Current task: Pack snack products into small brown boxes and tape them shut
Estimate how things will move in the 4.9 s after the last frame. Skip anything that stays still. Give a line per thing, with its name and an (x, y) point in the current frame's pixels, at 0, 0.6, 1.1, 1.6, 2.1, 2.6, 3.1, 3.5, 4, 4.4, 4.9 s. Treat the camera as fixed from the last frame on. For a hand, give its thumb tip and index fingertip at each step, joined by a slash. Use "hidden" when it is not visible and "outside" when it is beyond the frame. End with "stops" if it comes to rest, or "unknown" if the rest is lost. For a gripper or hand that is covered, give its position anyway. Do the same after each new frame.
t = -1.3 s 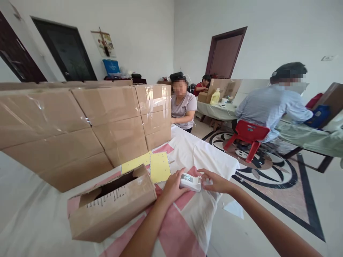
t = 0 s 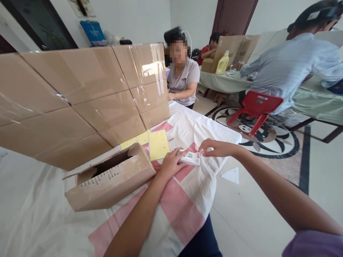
clear tape strip: hidden hidden hidden hidden (184, 188) (196, 151) (189, 148) (196, 165) (222, 167) (232, 163) (239, 160)
left hand: (187, 163)/(188, 151) (187, 162)/(186, 151) (185, 162)/(185, 151) (194, 171)/(194, 165) (175, 190)/(168, 202) (189, 151)/(188, 155) (177, 145)/(173, 152) (193, 166)/(186, 176) (187, 155)/(181, 153) (196, 149)/(194, 156) (192, 147)/(188, 154)
right hand: (202, 155)/(202, 155) (204, 157)/(205, 160) (204, 163)/(207, 164) (199, 175)/(205, 183) (197, 191)/(196, 191) (201, 158)/(206, 160) (203, 156)/(206, 159) (188, 150)/(190, 156) (194, 156)/(197, 161) (199, 154)/(198, 158) (208, 154)/(211, 158)

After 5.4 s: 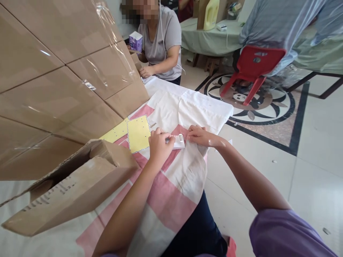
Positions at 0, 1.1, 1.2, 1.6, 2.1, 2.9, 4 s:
small brown cardboard box: (75, 186) (75, 186) (75, 186) (75, 186) (85, 180) (79, 177) (87, 175)
clear tape strip: (224, 143) hidden hidden (210, 189) (157, 167) (74, 133) (115, 142)
left hand: (173, 137)/(173, 141) (171, 156)/(161, 156) (161, 153)/(157, 148) (128, 181)/(133, 181) (73, 194)/(66, 171) (79, 193)/(66, 187) (79, 195)/(78, 183)
right hand: (189, 137)/(191, 143) (172, 151)/(172, 156) (168, 150)/(172, 159) (144, 172)/(146, 176) (76, 179)/(83, 177) (63, 175)/(75, 170) (103, 176)/(75, 152)

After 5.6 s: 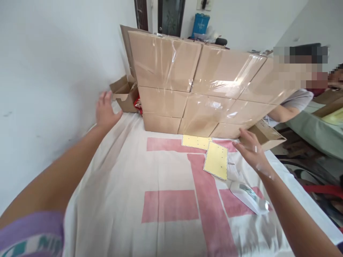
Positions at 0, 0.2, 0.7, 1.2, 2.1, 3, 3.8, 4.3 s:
small brown cardboard box: (125, 96) (127, 95) (130, 92) (124, 162) hidden (158, 214) (173, 228) (173, 228)
red snack packet: (138, 105) (138, 105) (140, 107) (110, 213) outside (166, 200) hidden hidden
clear tape strip: (265, 173) (252, 198) hidden hidden hidden outside hidden hidden
left hand: (123, 110)/(109, 93) (133, 102)/(122, 93) (140, 105)/(138, 101) (98, 191)/(97, 193) unknown
right hand: (234, 142)/(239, 129) (211, 160)/(210, 145) (161, 178)/(158, 161) (140, 216)/(133, 204) unknown

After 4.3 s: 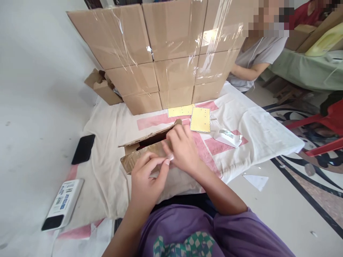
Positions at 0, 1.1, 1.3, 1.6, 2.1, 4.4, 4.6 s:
small brown cardboard box: (150, 148) (154, 151) (151, 152) (154, 153) (155, 150) (233, 87) (233, 87)
left hand: (165, 160)/(167, 164) (147, 149)/(150, 153) (158, 147)/(159, 154) (152, 148)/(152, 142) (154, 151)/(152, 147) unknown
right hand: (166, 139)/(168, 141) (166, 146)/(164, 142) (164, 147)/(158, 144) (164, 138)/(163, 143) (162, 144)/(163, 147) (173, 120)/(167, 113) (159, 132)/(151, 129)

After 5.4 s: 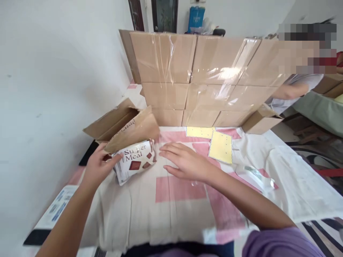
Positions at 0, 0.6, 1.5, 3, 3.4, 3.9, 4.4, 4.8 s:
small brown cardboard box: (124, 128) (198, 182) (197, 192) (217, 207) (211, 198) (198, 183) (185, 178) (185, 175)
white Super Meal snack pouch: (135, 160) (237, 254) (193, 185) hidden hidden hidden hidden hidden
clear tape strip: hidden outside (270, 220) hidden (226, 224) (225, 199) (197, 174) (196, 172)
left hand: (122, 154)/(120, 151) (177, 230)/(169, 201) (160, 202)/(165, 193) (231, 240)/(232, 253) (214, 226)/(210, 237) (195, 192)/(198, 168) (192, 191)/(195, 167) (189, 191)/(197, 173)
right hand: (166, 166)/(160, 158) (258, 226)/(263, 239) (231, 175)/(217, 177) (224, 181)/(216, 167) (236, 232)/(230, 231) (230, 198)/(231, 203) (200, 170)/(200, 171) (197, 168)/(202, 168)

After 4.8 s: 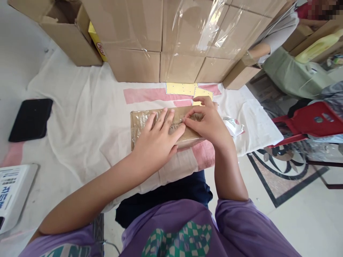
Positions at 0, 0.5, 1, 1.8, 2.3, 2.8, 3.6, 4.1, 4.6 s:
small brown cardboard box: (168, 128) (175, 131) (294, 78) (251, 82) stops
left hand: (174, 142)/(181, 125) (175, 143)/(195, 135) (179, 138)/(186, 138) (191, 143)/(189, 125) (173, 131)/(175, 131) unknown
right hand: (182, 119)/(187, 119) (201, 160)/(206, 116) (286, 112)/(316, 103) (166, 94)/(166, 94) (123, 115)/(123, 101) (127, 114)/(128, 102) (128, 113)/(128, 102) (131, 112)/(130, 103) (130, 107)/(126, 102)

